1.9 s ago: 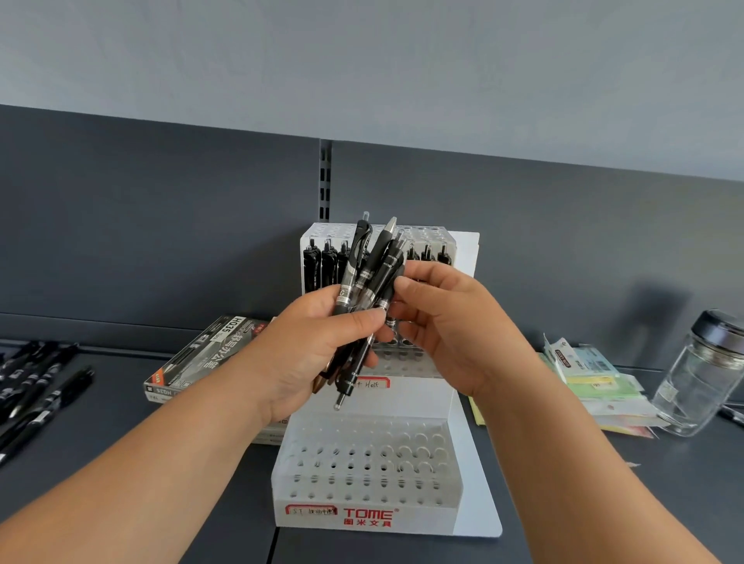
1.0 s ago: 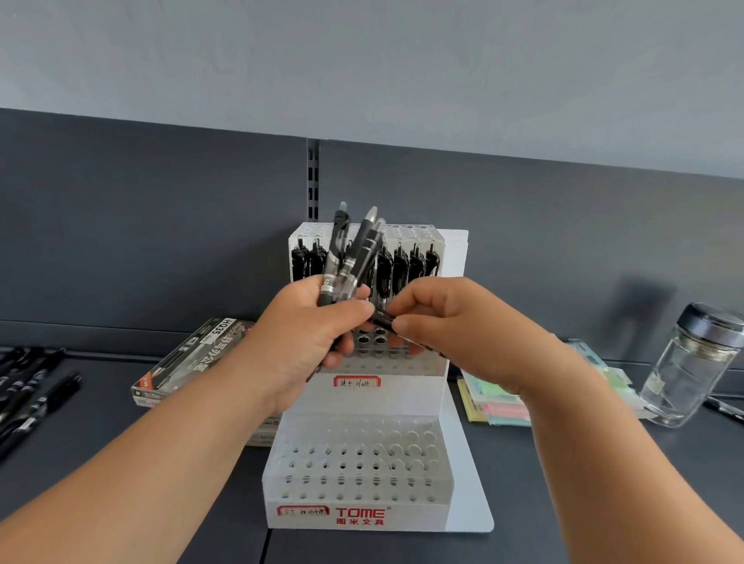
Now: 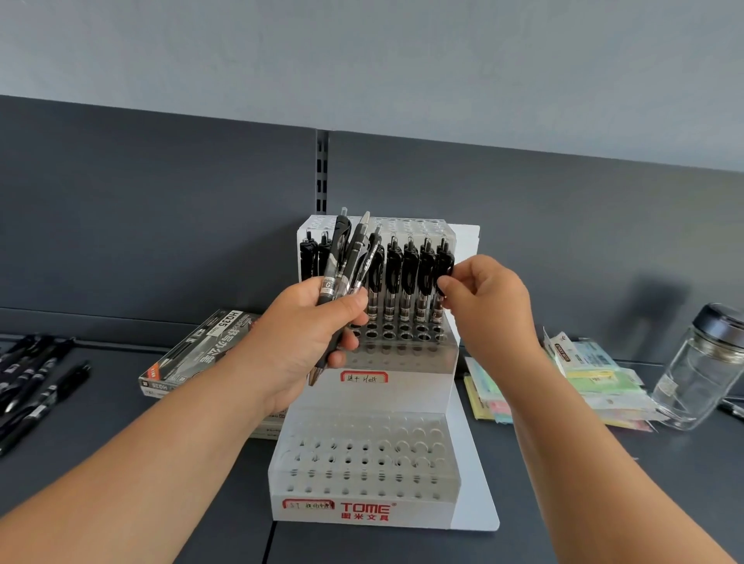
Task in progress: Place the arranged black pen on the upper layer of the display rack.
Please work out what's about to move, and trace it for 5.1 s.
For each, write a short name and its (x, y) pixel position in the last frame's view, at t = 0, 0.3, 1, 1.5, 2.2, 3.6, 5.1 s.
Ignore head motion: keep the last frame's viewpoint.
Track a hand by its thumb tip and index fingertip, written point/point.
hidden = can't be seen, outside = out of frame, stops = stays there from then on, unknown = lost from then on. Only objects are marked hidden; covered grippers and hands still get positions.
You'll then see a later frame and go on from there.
black click pen: (352, 291) (358, 299) (342, 279) (320, 272) hidden (304, 288) (304, 288)
black click pen: (343, 314) (341, 314) (291, 310) (246, 300) (274, 296) (324, 290) (322, 287)
black click pen: (328, 286) (326, 289) (271, 279) (225, 276) (232, 280) (216, 280) (348, 263)
black click pen: (343, 283) (341, 284) (281, 277) (235, 274) (246, 279) (219, 278) (246, 266)
left hand: (369, 293)/(367, 297) (366, 304)/(365, 300) (306, 284)/(313, 284) (258, 282)/(261, 285) (263, 300)/(270, 290) (216, 297)/(229, 307) (244, 271)/(263, 284)
right hand: (444, 273)/(446, 284) (439, 253)/(445, 247) (371, 243)/(357, 239) (316, 237)/(305, 219) (277, 247)/(286, 259) (322, 252)/(325, 260) (351, 234)/(340, 237)

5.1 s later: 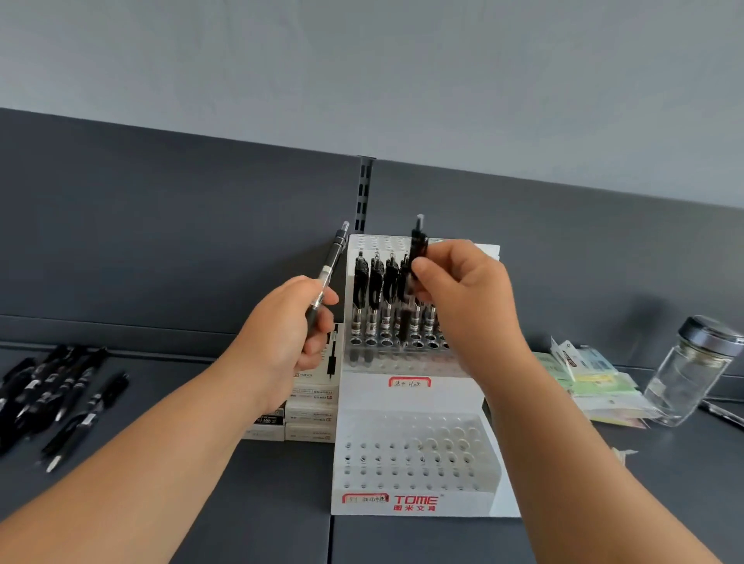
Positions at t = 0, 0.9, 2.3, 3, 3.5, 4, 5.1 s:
black click pen: (412, 283) (390, 299) (388, 302) (388, 302) (388, 302) hidden hidden
black click pen: (324, 285) (335, 293) (432, 270) (408, 299) (410, 308) hidden hidden
left hand: (320, 289)/(338, 300) (334, 298)/(350, 303) (381, 347)/(373, 317) (366, 356)/(369, 324) (353, 349)/(344, 311) (128, 355)/(111, 306) (26, 408)/outside
right hand: (418, 259)/(411, 261) (394, 290)/(393, 299) (442, 240)/(437, 235) (411, 285)/(411, 293) (410, 288)/(417, 265) (169, 352)/(190, 287) (47, 408)/(95, 369)

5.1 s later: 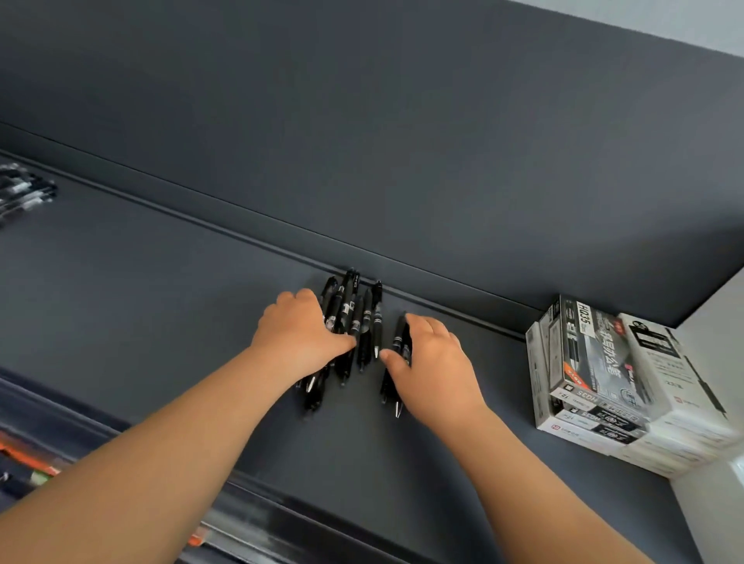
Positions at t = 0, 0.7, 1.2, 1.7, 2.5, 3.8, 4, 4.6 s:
black click pen: hidden (335, 292) (331, 265) (473, 292) (608, 303) outside outside outside
black click pen: hidden hidden hidden hidden (574, 293) outside outside outside
black click pen: hidden hidden hidden hidden (573, 279) outside outside outside
black click pen: hidden hidden hidden hidden (545, 313) outside outside outside
left hand: (357, 338)/(313, 309) (335, 313)/(316, 313) (344, 283)/(331, 283) (465, 329)/(463, 308) (602, 291)/(594, 291) outside outside outside
right hand: (382, 346)/(406, 312) (380, 326)/(399, 286) (391, 323)/(399, 288) (470, 273)/(472, 279) (609, 296)/(585, 290) outside outside outside

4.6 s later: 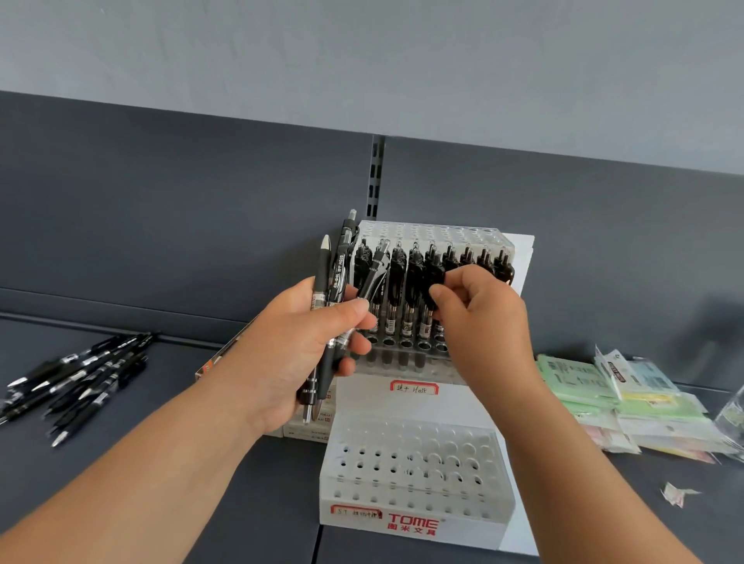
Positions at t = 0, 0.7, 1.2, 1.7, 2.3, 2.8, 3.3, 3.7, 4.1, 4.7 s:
black click pen: (359, 306) (430, 305) (479, 273) (454, 299) hidden hidden hidden hidden hidden hidden
black click pen: (334, 323) (387, 325) (387, 306) (401, 318) (423, 308) (520, 267) (469, 300) (465, 309) hidden hidden
black click pen: (338, 281) (389, 284) (385, 288) (383, 292) (392, 284) (397, 287) (392, 296) (419, 298) (449, 307) (502, 291)
black click pen: (316, 326) (370, 329) (366, 332) (362, 334) (376, 329) (374, 330) (370, 335) (383, 336) (402, 335) (392, 350)
left hand: (366, 303)/(364, 294) (425, 313)/(421, 309) (412, 301)/(402, 318) (404, 308)/(409, 311) (426, 310)/(423, 304) (414, 295)/(426, 303) (396, 314)/(388, 326) (418, 318)/(418, 322) (452, 325)/(433, 324) (407, 318)/(417, 335)
right hand: (438, 281)/(436, 293) (461, 270)/(458, 280) (501, 229)/(497, 234) (463, 266)/(463, 275) (471, 255)/(472, 273) (552, 227)/(535, 225) (475, 275)/(475, 274) (472, 281)/(478, 297) (477, 264)/(473, 281) (518, 252)/(507, 264)

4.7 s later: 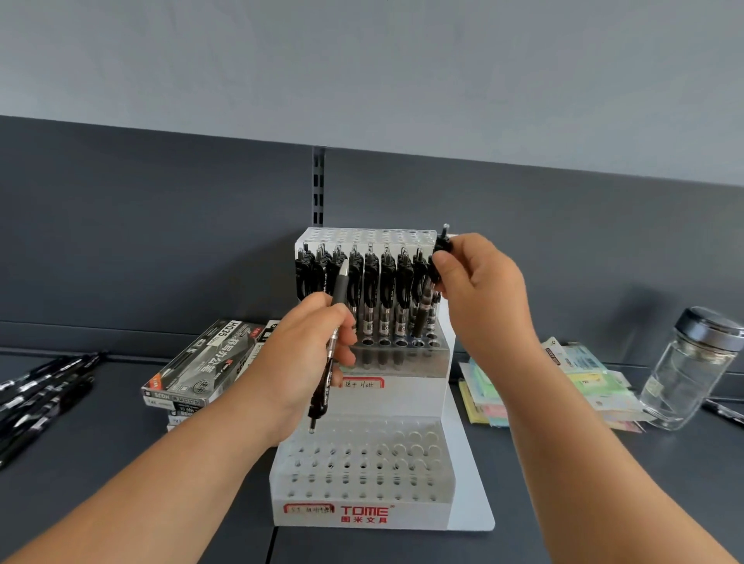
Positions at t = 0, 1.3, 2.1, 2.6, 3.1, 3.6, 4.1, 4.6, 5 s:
black click pen: (330, 345) (397, 297) (458, 272) (437, 302) hidden hidden hidden hidden hidden
black click pen: hidden hidden hidden hidden hidden hidden outside outside (29, 395)
black click pen: hidden hidden hidden hidden hidden hidden outside outside (12, 402)
left hand: (344, 315)/(353, 330) (367, 272)/(368, 298) (365, 372)/(362, 339) (356, 368)/(359, 343) (304, 344)/(292, 304) (17, 363)/outside outside outside outside
right hand: (442, 249)/(433, 260) (407, 311)/(410, 280) (476, 243)/(459, 244) (443, 280)/(445, 291) (372, 282)/(390, 245) (61, 352)/(109, 290) outside/(25, 345) outside/(33, 411) (30, 424)/(56, 409)

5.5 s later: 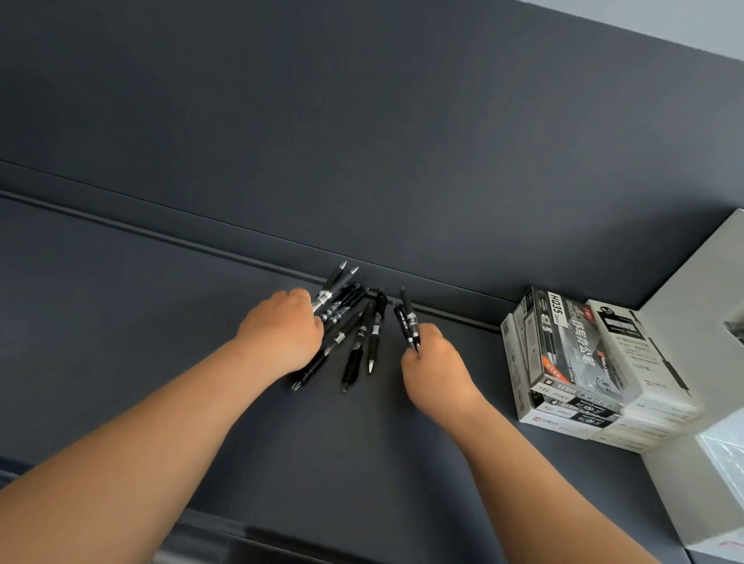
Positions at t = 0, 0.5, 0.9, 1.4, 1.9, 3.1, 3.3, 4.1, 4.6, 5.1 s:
black click pen: (413, 326) (428, 312) (467, 310) (680, 344) outside outside outside outside stops
black click pen: (407, 330) (420, 320) (454, 324) (659, 372) outside outside outside outside outside outside
black click pen: hidden hidden (391, 273) (579, 284) outside outside outside outside outside outside
bunch of black pens: (322, 301) (340, 312) (387, 273) (611, 292) outside outside outside outside outside outside
left hand: (315, 309)/(299, 311) (326, 327)/(316, 325) (407, 296)/(397, 296) (622, 315)/(600, 299) outside outside outside outside outside outside
right hand: (411, 348)/(407, 341) (421, 336)/(411, 331) (446, 330)/(439, 324) (625, 358)/(613, 364) outside outside outside outside outside outside

